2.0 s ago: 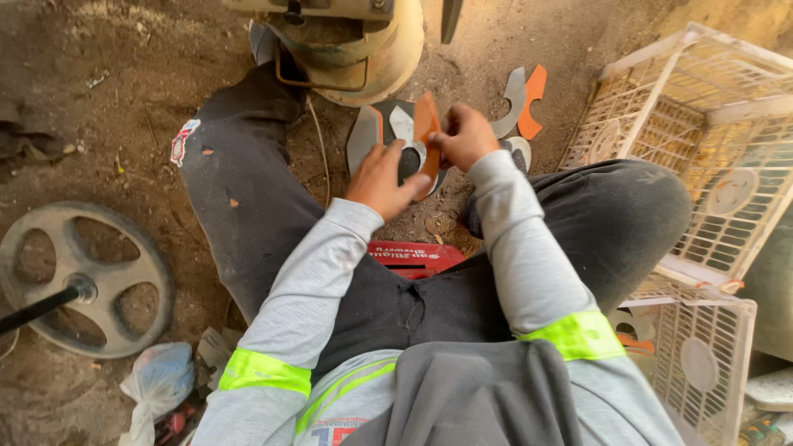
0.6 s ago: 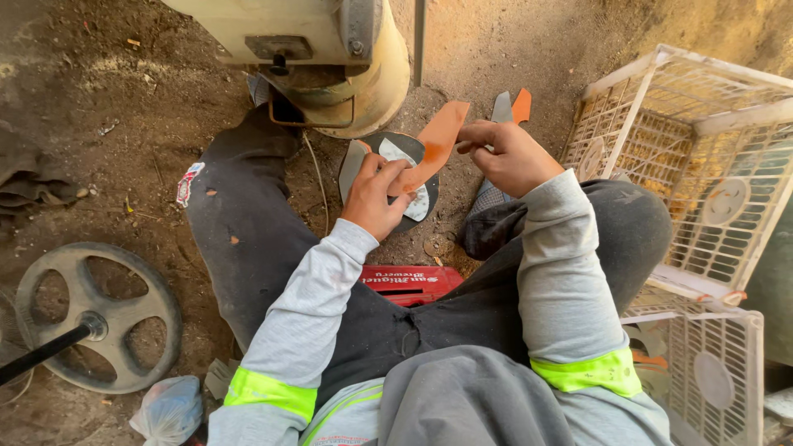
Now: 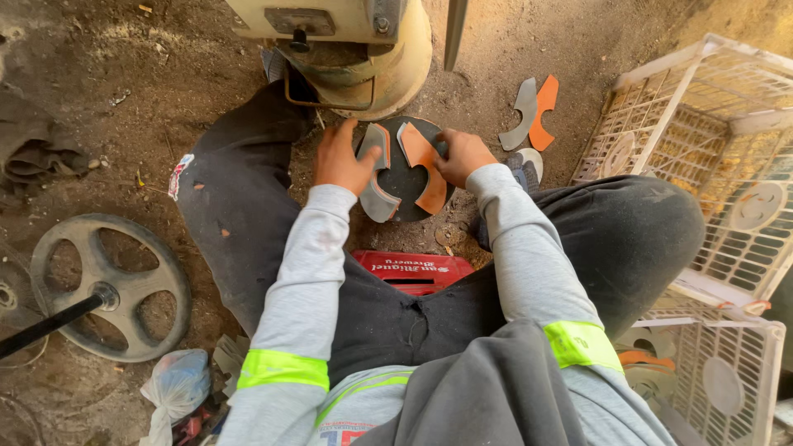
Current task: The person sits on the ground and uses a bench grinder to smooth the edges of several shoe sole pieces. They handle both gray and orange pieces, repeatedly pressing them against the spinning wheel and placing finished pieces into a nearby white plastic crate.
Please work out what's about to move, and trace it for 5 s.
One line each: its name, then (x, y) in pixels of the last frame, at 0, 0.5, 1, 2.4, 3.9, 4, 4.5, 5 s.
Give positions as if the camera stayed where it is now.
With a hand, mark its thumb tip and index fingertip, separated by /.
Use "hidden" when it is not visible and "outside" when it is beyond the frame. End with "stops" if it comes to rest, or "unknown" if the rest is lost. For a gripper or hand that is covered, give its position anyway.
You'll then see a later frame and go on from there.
orange curved sole piece: (428, 164) (449, 196) stops
gray curved sole piece: (369, 183) (371, 165) (442, 158) (462, 69) (448, 90) (450, 105) (460, 66) (452, 111)
left hand: (379, 152)/(353, 118) (386, 165)/(353, 118) (428, 185)/(408, 149) (468, 130)/(467, 126) (457, 148)/(456, 155) (457, 174)/(451, 165) (469, 135)/(468, 128) (463, 177)/(455, 164)
right hand: (437, 161)/(439, 141) (422, 180)/(426, 152) (476, 124)/(479, 120) (489, 68)/(471, 31) (475, 105)/(460, 52) (482, 119)/(455, 78) (489, 80)/(471, 27) (482, 126)/(463, 80)

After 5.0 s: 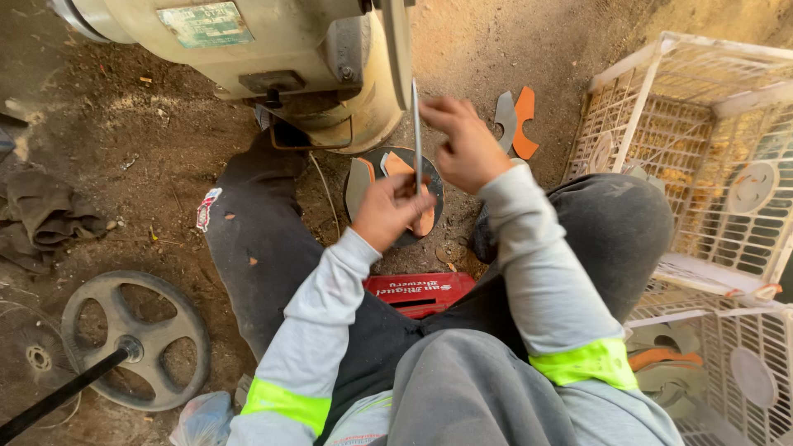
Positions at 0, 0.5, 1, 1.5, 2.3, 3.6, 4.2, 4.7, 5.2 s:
gray curved sole piece: (416, 136) (458, 162) (423, 106) (412, 98) (410, 104) (416, 153) (408, 120) (414, 138) (411, 129)
left hand: (432, 197)/(426, 185) (452, 236)/(423, 184) (449, 176)/(436, 145) (434, 161)/(434, 140) (438, 155)/(434, 137) (444, 205)/(416, 169) (432, 161)/(424, 142) (428, 194)/(398, 159) (437, 179)/(423, 156)
right hand: (444, 147)/(419, 108) (469, 172)/(465, 141) (443, 93)/(426, 81) (439, 107)/(409, 70) (439, 97)/(411, 56) (450, 138)/(426, 134) (429, 99)/(403, 69) (454, 131)/(431, 129) (428, 107)/(410, 93)

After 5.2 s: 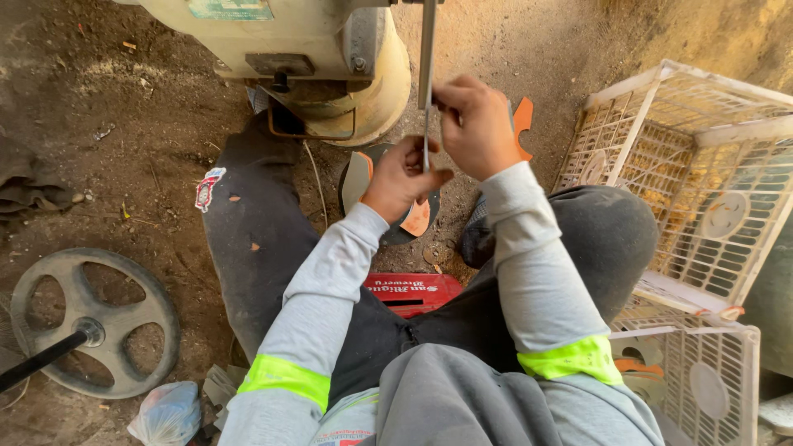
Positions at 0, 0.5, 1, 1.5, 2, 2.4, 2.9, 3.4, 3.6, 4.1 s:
gray curved sole piece: (428, 124) (422, 120) (443, 134) (443, 114) (421, 108) (431, 107) (447, 133) (425, 91) (426, 115) (436, 161)
left hand: (449, 175)/(435, 151) (446, 168)/(433, 143) (410, 171)/(394, 125) (445, 167)/(447, 153) (431, 171)/(430, 152) (435, 170)/(432, 143) (424, 184)/(417, 141) (432, 145)/(433, 154) (431, 184)/(429, 174) (421, 209)/(410, 171)
right hand: (448, 102)/(431, 87) (451, 107)/(424, 83) (475, 148)/(474, 135) (456, 115)/(447, 89) (457, 118)/(429, 83) (456, 111)/(438, 80) (487, 122)/(463, 100) (448, 108)/(428, 53) (454, 137)/(430, 88) (472, 152)/(458, 130)

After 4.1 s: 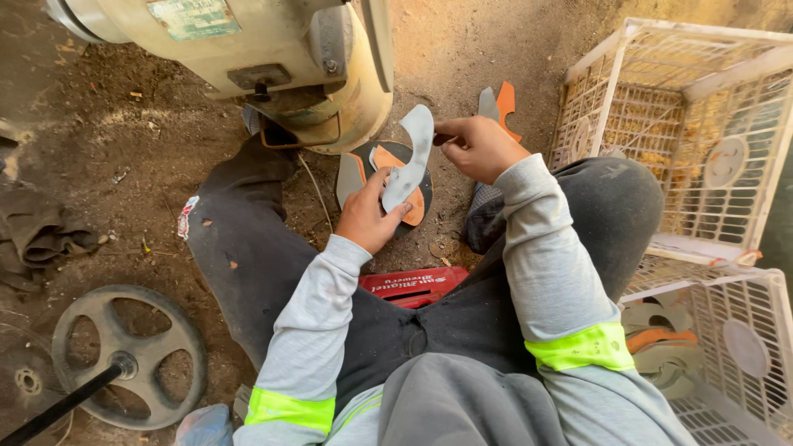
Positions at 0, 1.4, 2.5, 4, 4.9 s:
gray curved sole piece: (415, 159) (420, 150) (392, 148) (417, 197) (417, 197)
gray curved sole piece: (348, 181) (348, 181) (348, 181) (350, 197) (414, 111)
left hand: (407, 208)/(391, 172) (447, 208)/(419, 156) (402, 203)/(371, 145) (355, 170)/(308, 135) (431, 173)/(424, 147)
right hand: (448, 144)/(433, 125) (427, 144)/(435, 142) (439, 144)/(420, 145) (372, 204)/(369, 169) (425, 109)/(421, 93)

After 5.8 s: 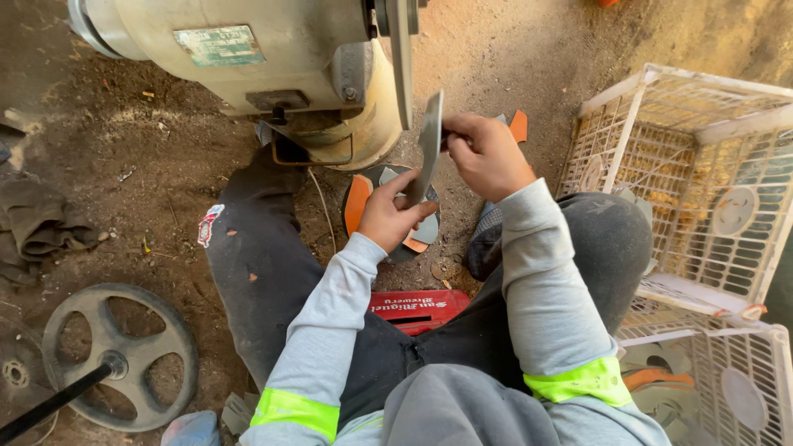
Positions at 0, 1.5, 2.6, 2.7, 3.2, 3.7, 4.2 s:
gray curved sole piece: (430, 146) (433, 152) (423, 127) (417, 112) (419, 163) (439, 192) (417, 114)
left hand: (435, 205)/(427, 175) (434, 211)/(421, 178) (434, 198)/(430, 172) (434, 176)/(433, 160) (438, 229)/(422, 208) (438, 236)/(410, 178) (427, 165)/(430, 146)
right hand: (456, 140)/(436, 128) (460, 145)/(439, 134) (448, 138)/(425, 109) (439, 126)/(416, 81) (447, 182)/(420, 149) (465, 169)/(460, 154) (446, 114)/(420, 79)

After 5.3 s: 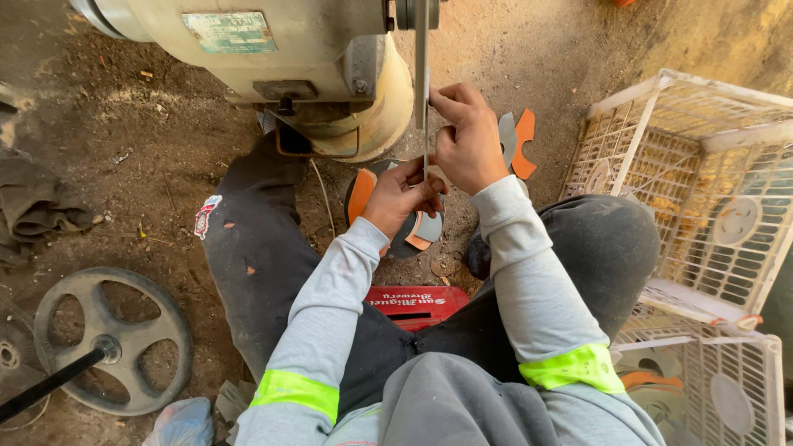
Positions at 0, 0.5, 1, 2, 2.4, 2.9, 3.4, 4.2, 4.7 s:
gray curved sole piece: (426, 130) (426, 136) (424, 149) (422, 126) (431, 151) (454, 129) (427, 90) (443, 113) (428, 104)
left hand: (436, 180)/(440, 160) (439, 186)/(438, 162) (436, 198)/(422, 170) (435, 170)/(437, 150) (408, 193)/(396, 154) (446, 201)/(415, 153) (434, 152)/(433, 129) (442, 184)/(438, 149) (438, 176)/(440, 151)
right hand: (454, 126)/(427, 86) (454, 123)/(431, 105) (458, 143)/(433, 129) (444, 113)/(422, 80) (487, 136)/(461, 125) (456, 153)/(472, 141) (447, 103)/(431, 59) (466, 119)/(445, 97) (451, 127)/(430, 78)

